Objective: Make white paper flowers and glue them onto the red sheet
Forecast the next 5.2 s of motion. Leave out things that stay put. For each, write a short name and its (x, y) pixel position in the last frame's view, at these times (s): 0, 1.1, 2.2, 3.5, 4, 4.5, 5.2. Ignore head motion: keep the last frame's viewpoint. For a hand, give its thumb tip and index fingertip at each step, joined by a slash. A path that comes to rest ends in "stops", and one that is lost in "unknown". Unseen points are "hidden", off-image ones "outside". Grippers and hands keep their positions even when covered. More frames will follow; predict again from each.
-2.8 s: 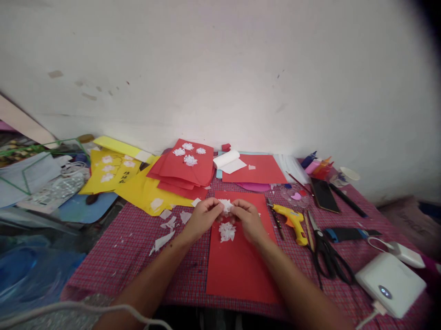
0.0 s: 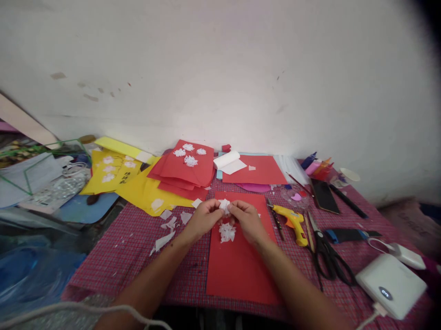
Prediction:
small white paper piece: hidden (215, 196) hidden (225, 208) (228, 205) (224, 207) (230, 207)
left hand: (223, 211)/(223, 214) (215, 203)/(215, 204) (191, 189)/(194, 187) (225, 208)/(224, 209) (223, 207)/(222, 199) (227, 211)/(227, 213) (225, 217)/(228, 214)
right hand: (229, 205)/(230, 214) (234, 202)/(231, 203) (239, 205)/(233, 202) (230, 208)/(229, 211) (235, 203)/(235, 210) (229, 208)/(229, 210) (234, 204)/(235, 210)

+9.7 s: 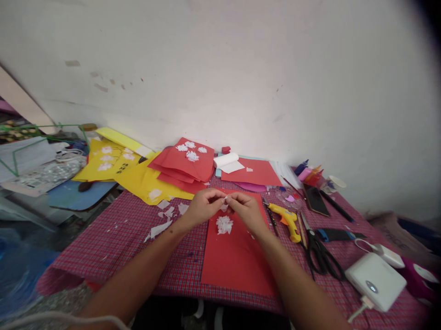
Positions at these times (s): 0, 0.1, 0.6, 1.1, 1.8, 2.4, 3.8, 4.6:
small white paper piece: hidden hidden hidden hidden hidden hidden (216, 189) (225, 199)
left hand: (224, 200)/(229, 199) (223, 199)/(229, 200) (224, 198)/(228, 203) (222, 195)/(223, 202) (218, 191)/(220, 197) (225, 195)/(225, 202) (211, 184)/(212, 189) (222, 192)/(221, 198)
right hand: (229, 199)/(228, 205) (229, 199)/(228, 204) (228, 200)/(225, 206) (228, 201)/(226, 205) (228, 203)/(228, 207) (228, 198)/(229, 205) (237, 195)/(234, 198) (230, 196)/(229, 201)

